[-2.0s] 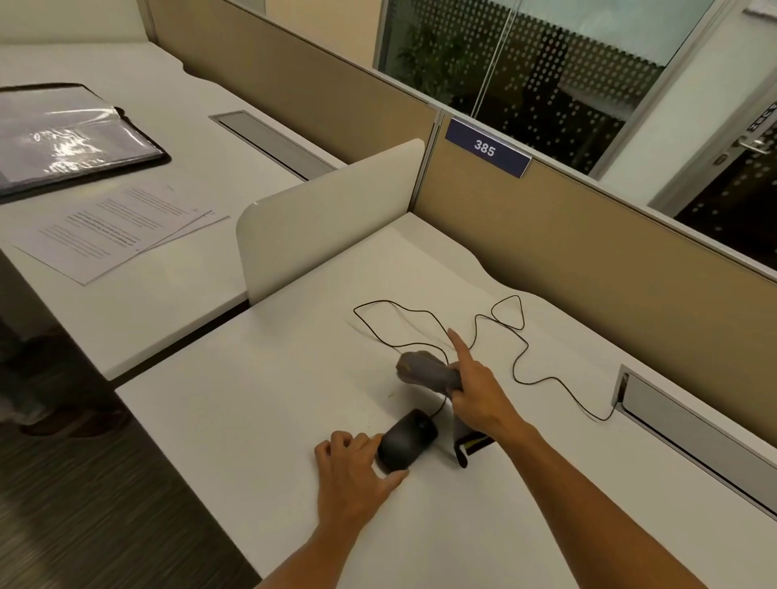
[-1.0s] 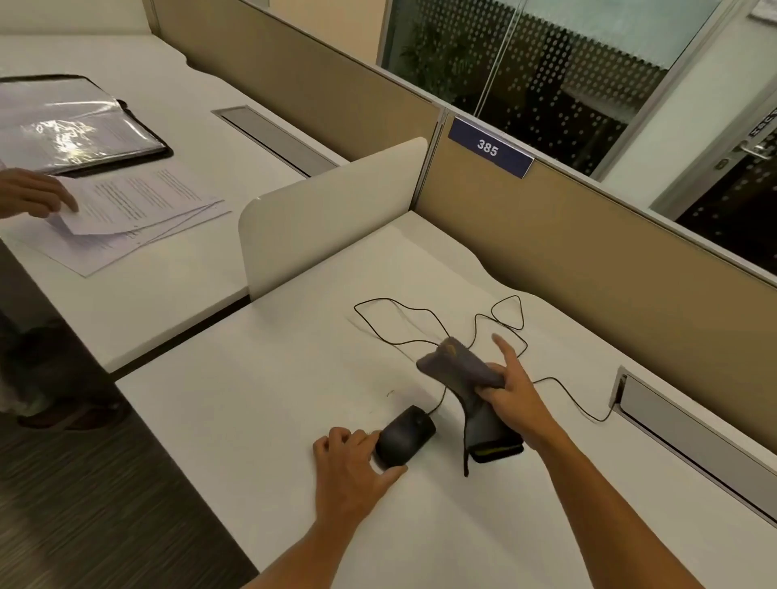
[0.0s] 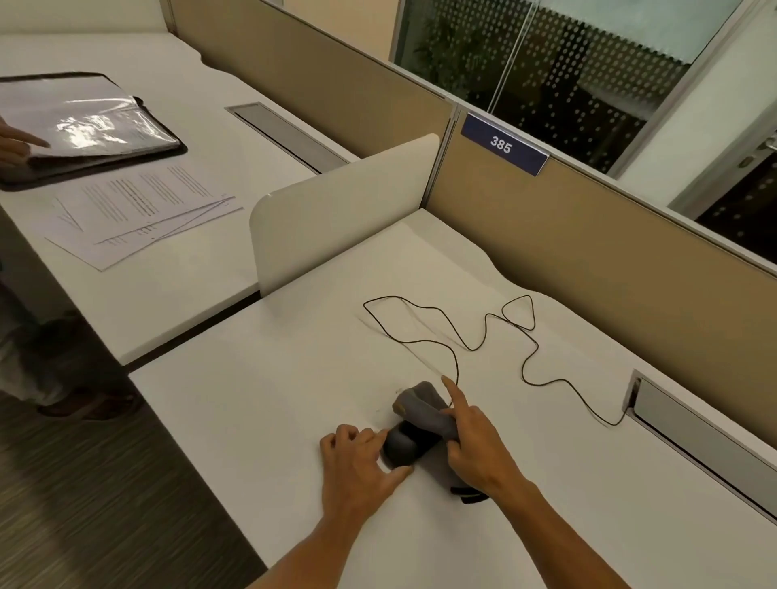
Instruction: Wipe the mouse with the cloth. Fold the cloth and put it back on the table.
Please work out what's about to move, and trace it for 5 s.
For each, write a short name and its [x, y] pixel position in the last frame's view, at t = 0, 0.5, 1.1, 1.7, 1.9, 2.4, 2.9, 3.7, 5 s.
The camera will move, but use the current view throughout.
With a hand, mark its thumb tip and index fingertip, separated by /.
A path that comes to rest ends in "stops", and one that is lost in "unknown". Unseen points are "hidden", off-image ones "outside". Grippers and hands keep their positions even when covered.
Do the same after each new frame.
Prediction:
grey and yellow cloth: [437, 427] [470, 406] [403, 419] [424, 450] [460, 441] [394, 452] [396, 456] [391, 479] outside
left hand: [414, 466]/[386, 449] [413, 465]/[387, 446] [407, 465]/[385, 460] [399, 455]/[389, 450] [415, 468]/[385, 445] [381, 463]/[383, 458] [381, 466]/[380, 460] [332, 467]/[344, 472] [593, 560]/[586, 567]
right hand: [447, 434]/[444, 375] [469, 397]/[490, 344] [408, 436]/[417, 378] [431, 445]/[463, 411] [463, 428]/[506, 400] [397, 470]/[433, 406] [401, 473]/[443, 407] [394, 491]/[429, 419] outside

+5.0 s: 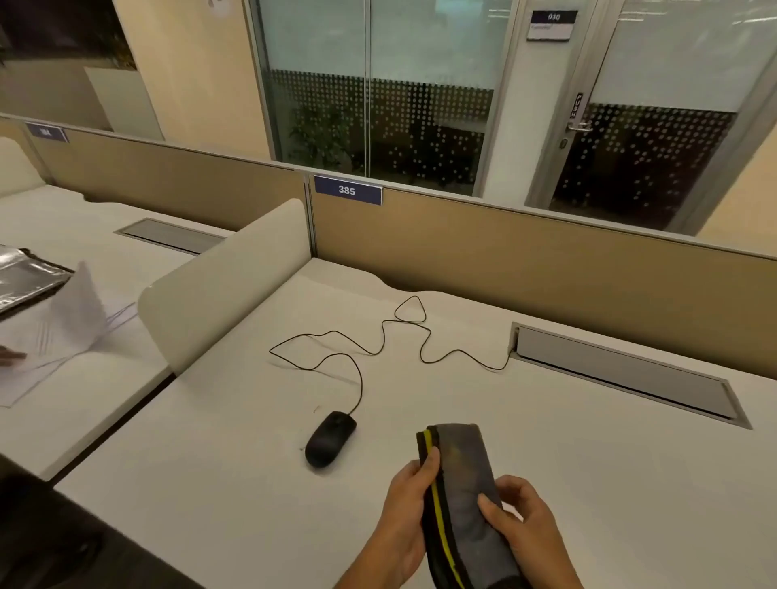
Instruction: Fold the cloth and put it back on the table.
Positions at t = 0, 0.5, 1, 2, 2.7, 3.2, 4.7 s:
grey and yellow cloth: [464, 508] [539, 511] [601, 518] [695, 528] [666, 472] outside [719, 463]
left hand: [442, 452]/[454, 465] [516, 446]/[526, 462] [585, 449]/[590, 461] [643, 413]/[656, 436] [639, 387]/[640, 401] [741, 443]/[714, 385] [676, 410]/[663, 411]
right hand: [475, 505]/[488, 490] [552, 503]/[550, 481] [612, 499]/[604, 483] [733, 523]/[707, 532] [630, 478]/[669, 435] outside [764, 455]/[772, 453]

